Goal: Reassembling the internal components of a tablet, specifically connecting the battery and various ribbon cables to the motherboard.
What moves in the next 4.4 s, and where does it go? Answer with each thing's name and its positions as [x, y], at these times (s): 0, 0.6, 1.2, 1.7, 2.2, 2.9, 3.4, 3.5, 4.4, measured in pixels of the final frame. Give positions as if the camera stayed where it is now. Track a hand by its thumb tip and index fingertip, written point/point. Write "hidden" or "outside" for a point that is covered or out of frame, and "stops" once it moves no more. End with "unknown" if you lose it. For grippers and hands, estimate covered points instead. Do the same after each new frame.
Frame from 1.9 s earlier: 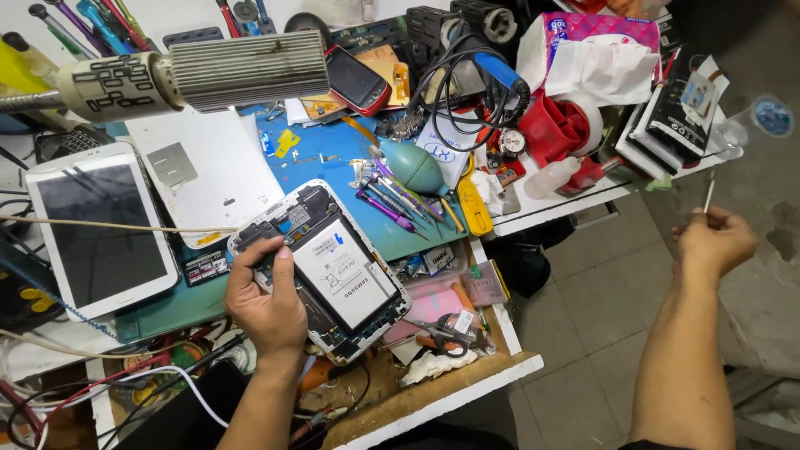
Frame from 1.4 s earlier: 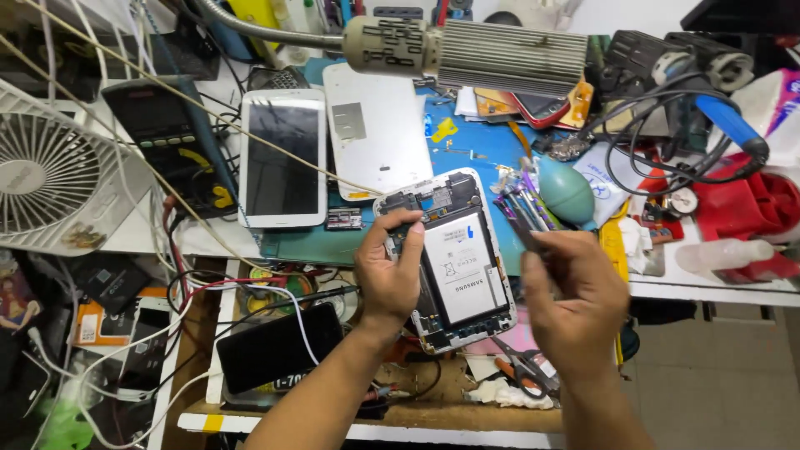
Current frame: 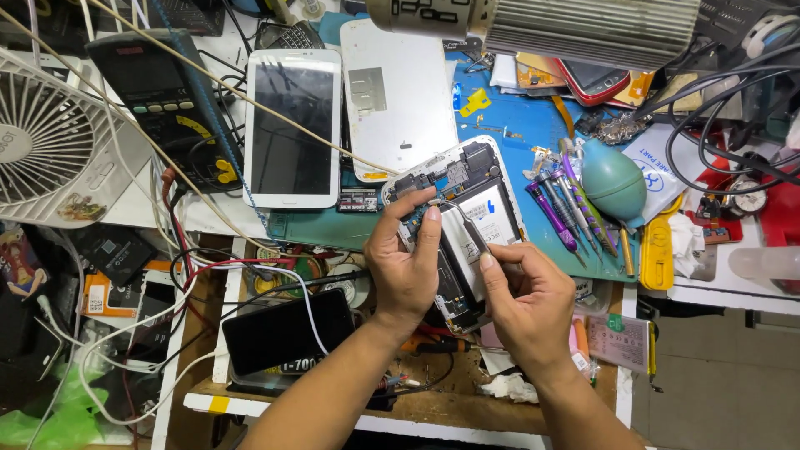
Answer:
right hand: [486, 259]/[483, 253] [485, 253]/[481, 246] [485, 252]/[481, 248] [487, 255]/[481, 252] [489, 255]/[483, 251] [489, 254]/[482, 247] [498, 250]/[490, 246] [501, 250]/[497, 243] [494, 260]/[498, 251]

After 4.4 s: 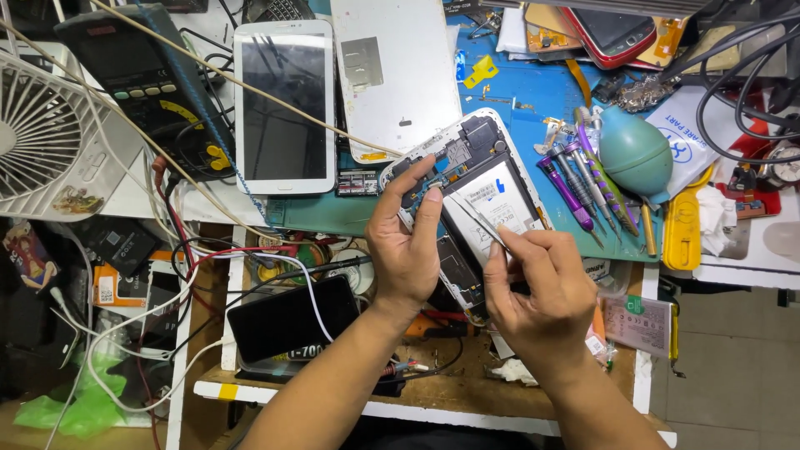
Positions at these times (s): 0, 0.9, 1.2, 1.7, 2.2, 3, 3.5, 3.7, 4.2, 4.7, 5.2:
opened tablet with exposed battery: [470, 210] [473, 215] [478, 234] [483, 254] [481, 256] [482, 255] [482, 253] [485, 255] [478, 240] [493, 256] [496, 258]
curved metal tweezers: [489, 229] [485, 226] [498, 227] [507, 229] [510, 235] [516, 243] [515, 236] [514, 237] [589, 250] [610, 238] [592, 229]
left hand: [433, 193]/[430, 162] [444, 197]/[437, 162] [448, 203]/[452, 171] [452, 204]/[466, 173] [465, 206]/[463, 172] [460, 205]/[460, 175] [457, 210]/[462, 174] [459, 214]/[465, 176] [445, 205]/[439, 162] [464, 215]/[463, 174] [471, 219]/[473, 176]
right hand: [501, 244]/[505, 233] [497, 234]/[491, 227] [508, 237]/[502, 231] [519, 239]/[512, 235] [523, 246]/[509, 237] [526, 249]/[510, 243] [529, 243]/[513, 237] [533, 241]/[517, 232] [596, 244]/[579, 204] [561, 232]/[555, 221] [553, 222]/[554, 217]

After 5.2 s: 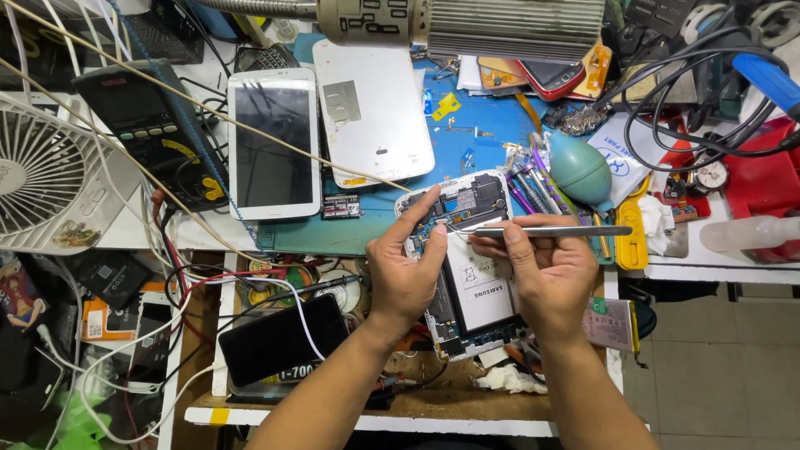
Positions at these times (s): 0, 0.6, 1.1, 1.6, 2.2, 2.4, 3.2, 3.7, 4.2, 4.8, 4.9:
opened tablet with exposed battery: [465, 262] [469, 268] [471, 273] [472, 273] [473, 273] [472, 272] [471, 260] [444, 290] [444, 285] [442, 264] [445, 261]
curved metal tweezers: [544, 231] [544, 221] [544, 220] [539, 221] [541, 219] [546, 219] [608, 216] [755, 263] [563, 279] [341, 326] [349, 335]
beige charging cable: [229, 120] [229, 120] [229, 120] [229, 120] [229, 120] [229, 120] [229, 120] [229, 120] [229, 120] [169, 148] [151, 181]
left hand: [440, 229]/[439, 191] [446, 234]/[449, 197] [450, 239]/[457, 202] [453, 243]/[463, 204] [449, 242]/[461, 204] [450, 240]/[459, 200] [443, 231]/[445, 190] [389, 289]/[332, 258] [397, 294]/[398, 280] [413, 281]/[416, 272] [411, 281]/[423, 282]
right hand: [510, 227]/[512, 224] [516, 221]/[517, 219] [519, 217]/[523, 216] [523, 215]/[524, 213] [521, 217]/[526, 214] [522, 218]/[526, 215] [579, 214]/[577, 204] [676, 268]/[658, 259] [534, 268]/[535, 275] [360, 330]/[356, 298] [367, 348]/[360, 309]

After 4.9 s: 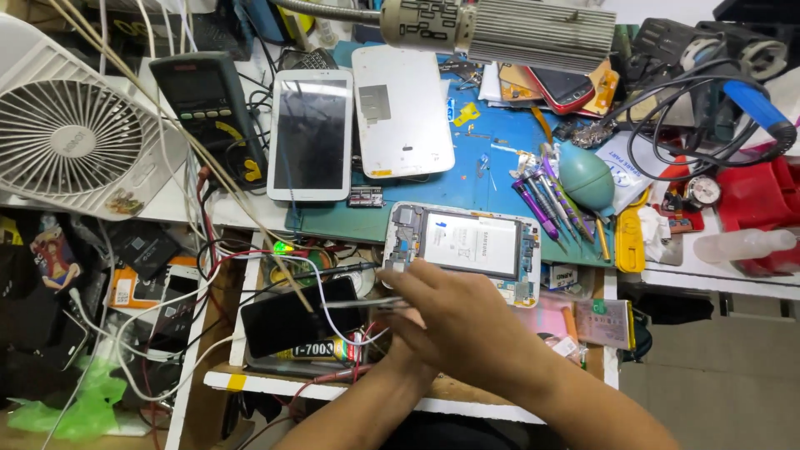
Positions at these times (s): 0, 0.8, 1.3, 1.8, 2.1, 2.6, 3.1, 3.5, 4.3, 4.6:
curved metal tweezers: [375, 302] [557, 224] [500, 231] [478, 237] [459, 256] [446, 255] [448, 252] [450, 239] [451, 249] [449, 249]
left hand: [429, 266]/[439, 269] [448, 274]/[417, 278] [409, 251]/[411, 230] [414, 252]/[415, 241] [412, 246]/[411, 239] stops
right hand: [390, 316]/[386, 280] [532, 228]/[526, 215] [474, 252]/[481, 212] [478, 248]/[480, 226] [468, 262]/[461, 251] [462, 267]/[452, 253] [468, 259]/[455, 251] [470, 237]/[460, 243] [474, 250]/[457, 244] [469, 259]/[456, 251]

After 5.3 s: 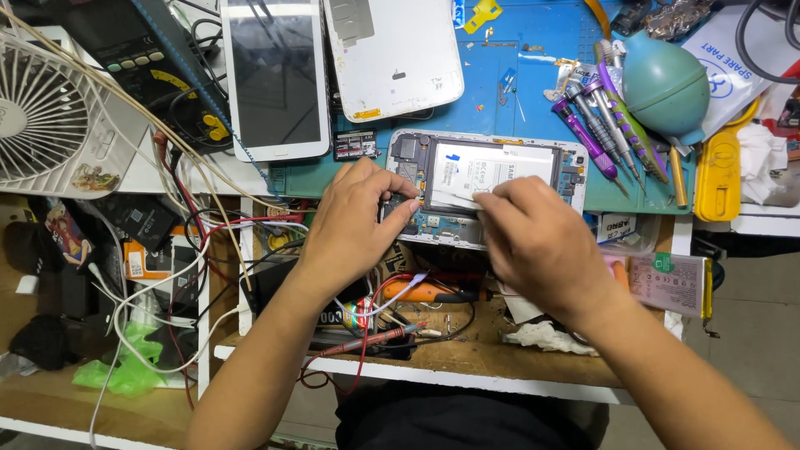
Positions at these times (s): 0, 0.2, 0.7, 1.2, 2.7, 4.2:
curved metal tweezers: [472, 200] [475, 187] [466, 182] stops
right hand: [488, 209]/[477, 201] [485, 188]/[480, 183] [470, 176]/[469, 184] [474, 179]/[464, 183] [477, 183]/[465, 184] [482, 185]/[478, 191]

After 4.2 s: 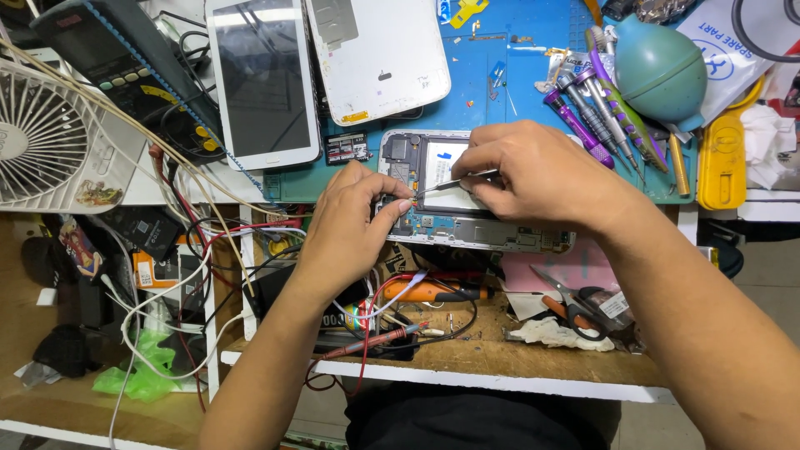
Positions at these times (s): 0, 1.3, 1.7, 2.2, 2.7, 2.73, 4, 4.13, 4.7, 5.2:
curved metal tweezers: [460, 183] [457, 183] [465, 183] [451, 205] [443, 210] stops
right hand: [475, 180]/[472, 187] [474, 178]/[476, 189] [484, 186]/[476, 184] [477, 213]/[464, 198] [470, 222]/[457, 208] [470, 222]/[456, 208] [452, 224]/[448, 211] stops

